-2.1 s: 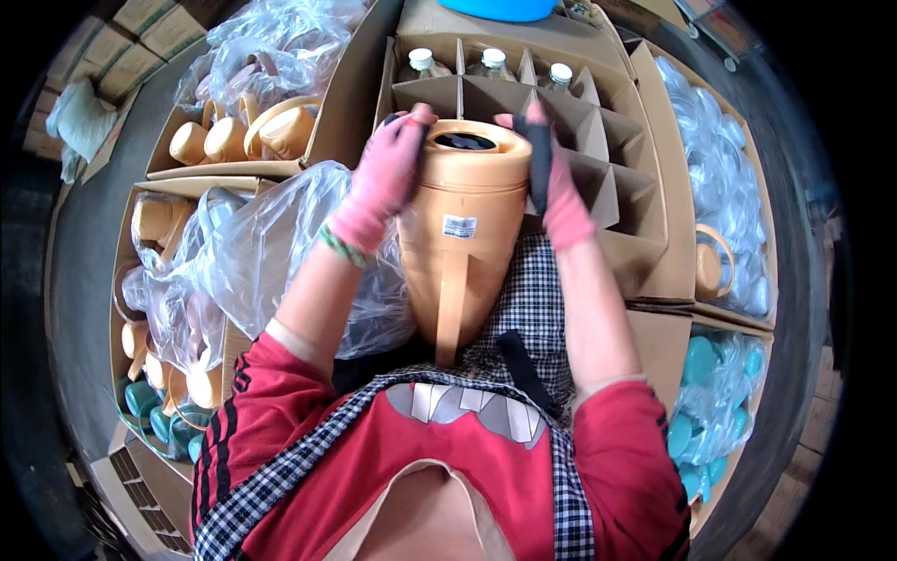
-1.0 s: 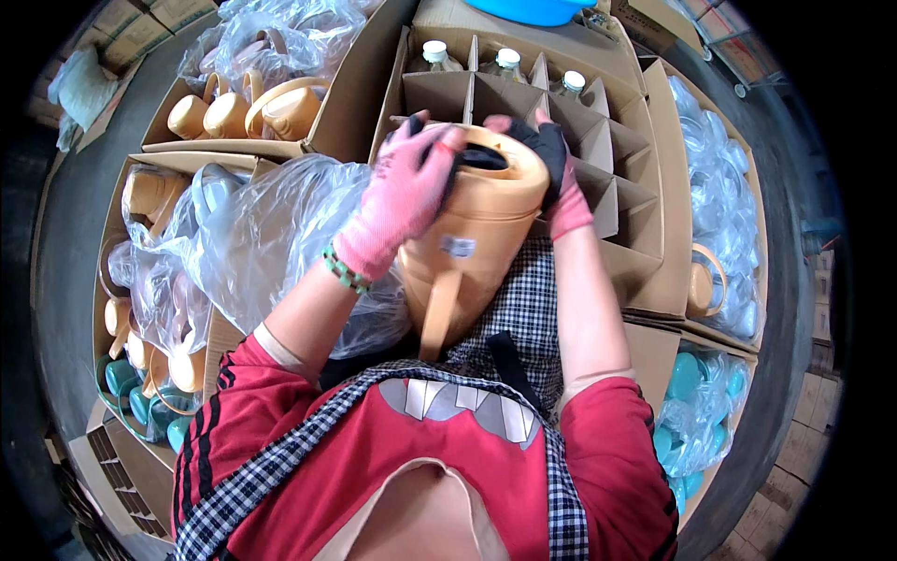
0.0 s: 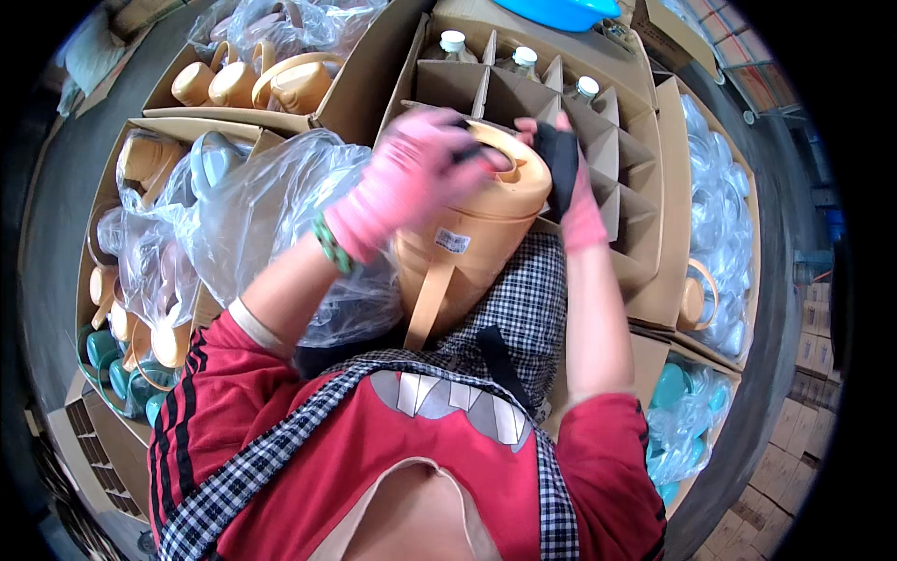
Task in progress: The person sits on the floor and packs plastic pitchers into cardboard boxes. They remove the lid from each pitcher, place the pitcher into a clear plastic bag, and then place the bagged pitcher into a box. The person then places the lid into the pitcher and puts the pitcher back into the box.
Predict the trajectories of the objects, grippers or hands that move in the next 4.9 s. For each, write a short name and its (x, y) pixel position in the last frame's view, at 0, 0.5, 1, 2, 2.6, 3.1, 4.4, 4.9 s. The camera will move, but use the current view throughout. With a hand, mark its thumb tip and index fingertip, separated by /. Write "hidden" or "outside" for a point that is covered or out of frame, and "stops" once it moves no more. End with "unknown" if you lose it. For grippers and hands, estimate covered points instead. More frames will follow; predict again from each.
peach plastic pitcher: (460, 236) (463, 256) (456, 248) (450, 251) (462, 257) (459, 249) (466, 253) (459, 251)
left hand: (482, 162)/(472, 156) (525, 193)/(504, 177) (519, 191)/(496, 182) (461, 179)/(480, 171) (515, 197)/(500, 169) (456, 132)/(455, 139) (428, 159)/(434, 147) (458, 170)/(450, 174)
right hand: (558, 117)/(518, 126) (529, 117)/(492, 125) (516, 133)/(484, 135) (532, 156)/(501, 142) (526, 139)/(492, 132) (543, 158)/(519, 155) (551, 144)/(530, 155) (538, 176)/(513, 166)

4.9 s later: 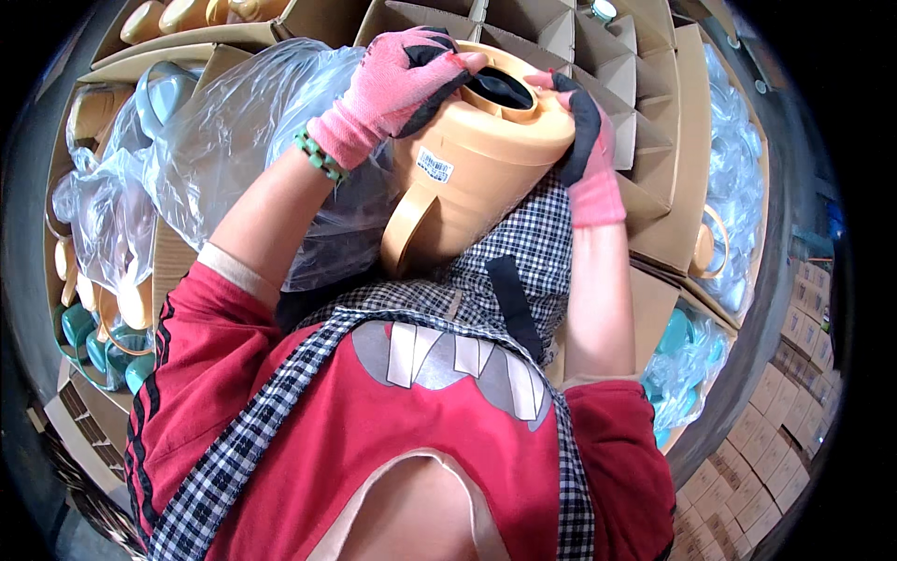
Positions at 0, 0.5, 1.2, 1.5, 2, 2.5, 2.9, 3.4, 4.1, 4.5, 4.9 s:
peach plastic pitcher: (465, 165) (471, 168) (470, 173) (476, 170) (473, 182) (467, 166) (473, 174) (451, 177) (451, 177) (451, 177) (450, 162)
clear plastic bag: (266, 147) (266, 147) (266, 147) (266, 147) (266, 147) (298, 185) (132, 93) outside outside (482, 97) (468, 90)
left hand: (473, 68)/(460, 74) (451, 80)/(456, 62) (429, 57)/(447, 67) (437, 63)/(450, 69) (438, 78)/(445, 77) (242, 130)/(221, 109) unknown
right hand: (564, 90)/(533, 76) (523, 46)/(501, 59) (519, 128)/(523, 104) (492, 102)/(522, 100) (510, 143)/(532, 132) (468, 263)/(484, 259) (441, 265)/(430, 272) (608, 228)/(581, 167) (572, 94)/(585, 95) (466, 299)/(475, 288) (434, 271)/(430, 246)

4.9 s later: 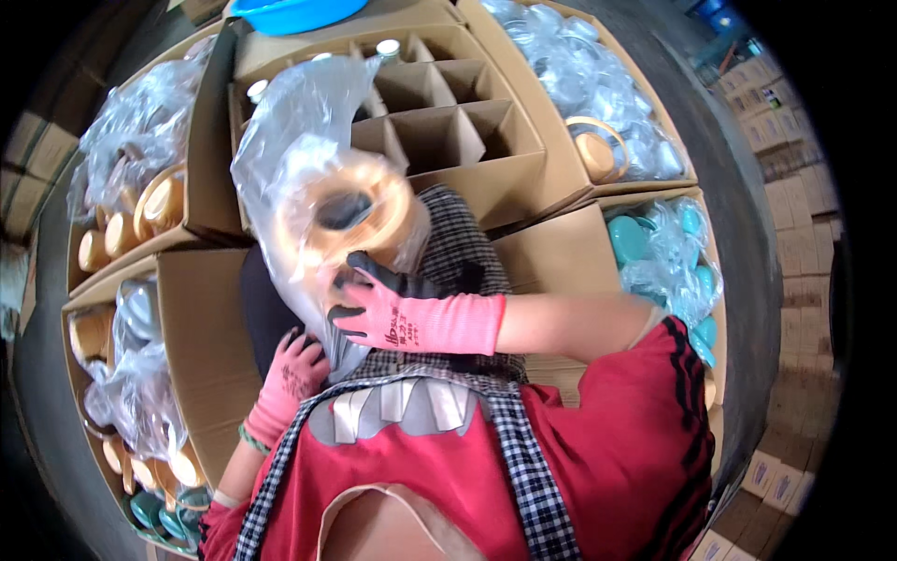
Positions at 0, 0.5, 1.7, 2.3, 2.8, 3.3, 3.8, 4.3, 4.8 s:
peach plastic pitcher: (343, 252) (367, 230) (228, 257) (282, 242) (301, 297) (279, 235) (280, 289) (293, 248) (317, 237)
clear plastic bag: (320, 196) (303, 196) (372, 167) (372, 190) (376, 221) (353, 213) (365, 260) (354, 226) (387, 234)
left hand: (324, 377)/(327, 364) (315, 374)/(308, 332) (184, 308)/(210, 263) (217, 274)/(217, 249) (159, 333)/(162, 328) (286, 370)/(256, 347) (212, 428)/(212, 387) (185, 361)/(160, 332) (208, 338)/(212, 305)
right hand: (366, 333)/(355, 318) (384, 293)/(379, 287) (332, 250)/(369, 190) (429, 264)/(419, 232) (397, 280)/(401, 241) (353, 155)/(336, 132) (314, 199)/(303, 183) (351, 370)/(336, 275) (540, 146)/(552, 123)

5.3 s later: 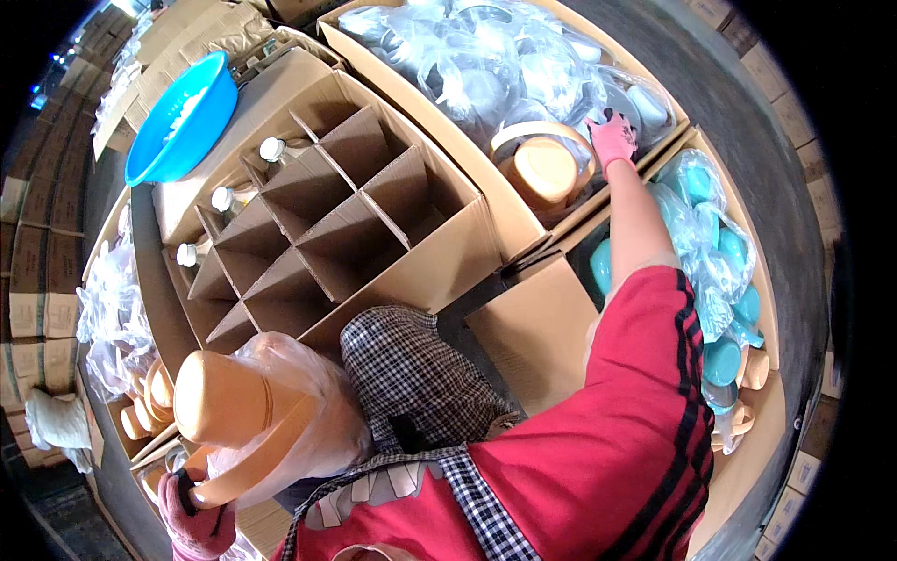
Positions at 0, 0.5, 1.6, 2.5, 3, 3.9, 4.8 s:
peach plastic pitcher: (273, 410) (285, 409) outside (617, 86) (611, 146) stops
clear plastic bag: (308, 407) (317, 409) outside (628, 101) hidden hidden hidden
pale blue pitcher in a plastic bag: (596, 105) (603, 130) (750, 262) (765, 304) (761, 309) (755, 288) (186, 450)
right hand: (593, 115)/(610, 120) (625, 147)/(642, 133) (782, 382)/(785, 387) (728, 380)/(754, 386) (626, 367)/(658, 353) (760, 386)/(756, 382) unknown

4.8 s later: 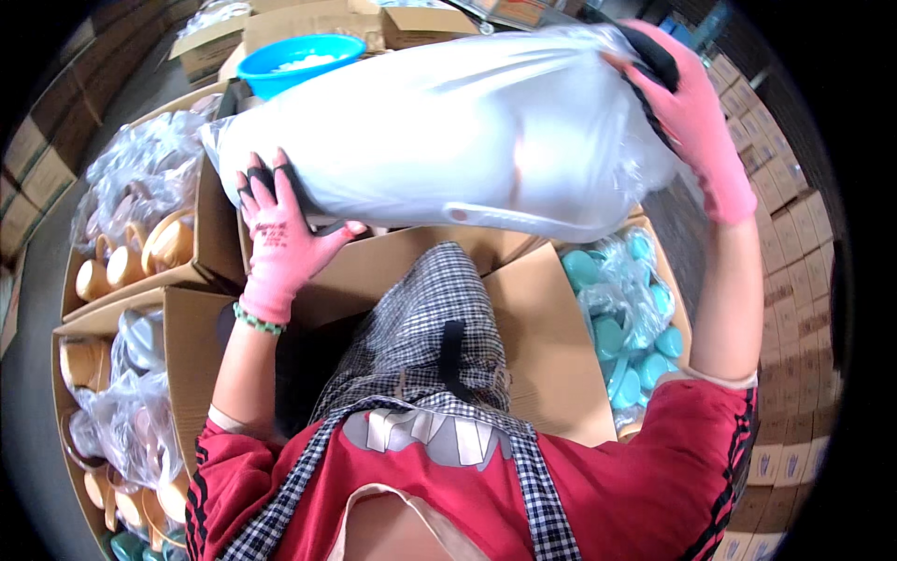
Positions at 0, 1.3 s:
pale blue pitcher in a plastic bag: (442, 133) (409, 254)
left hand: (345, 220)/(278, 151) (358, 388)/(326, 309)
right hand: (628, 63)/(615, 31) (477, 321)/(474, 287)

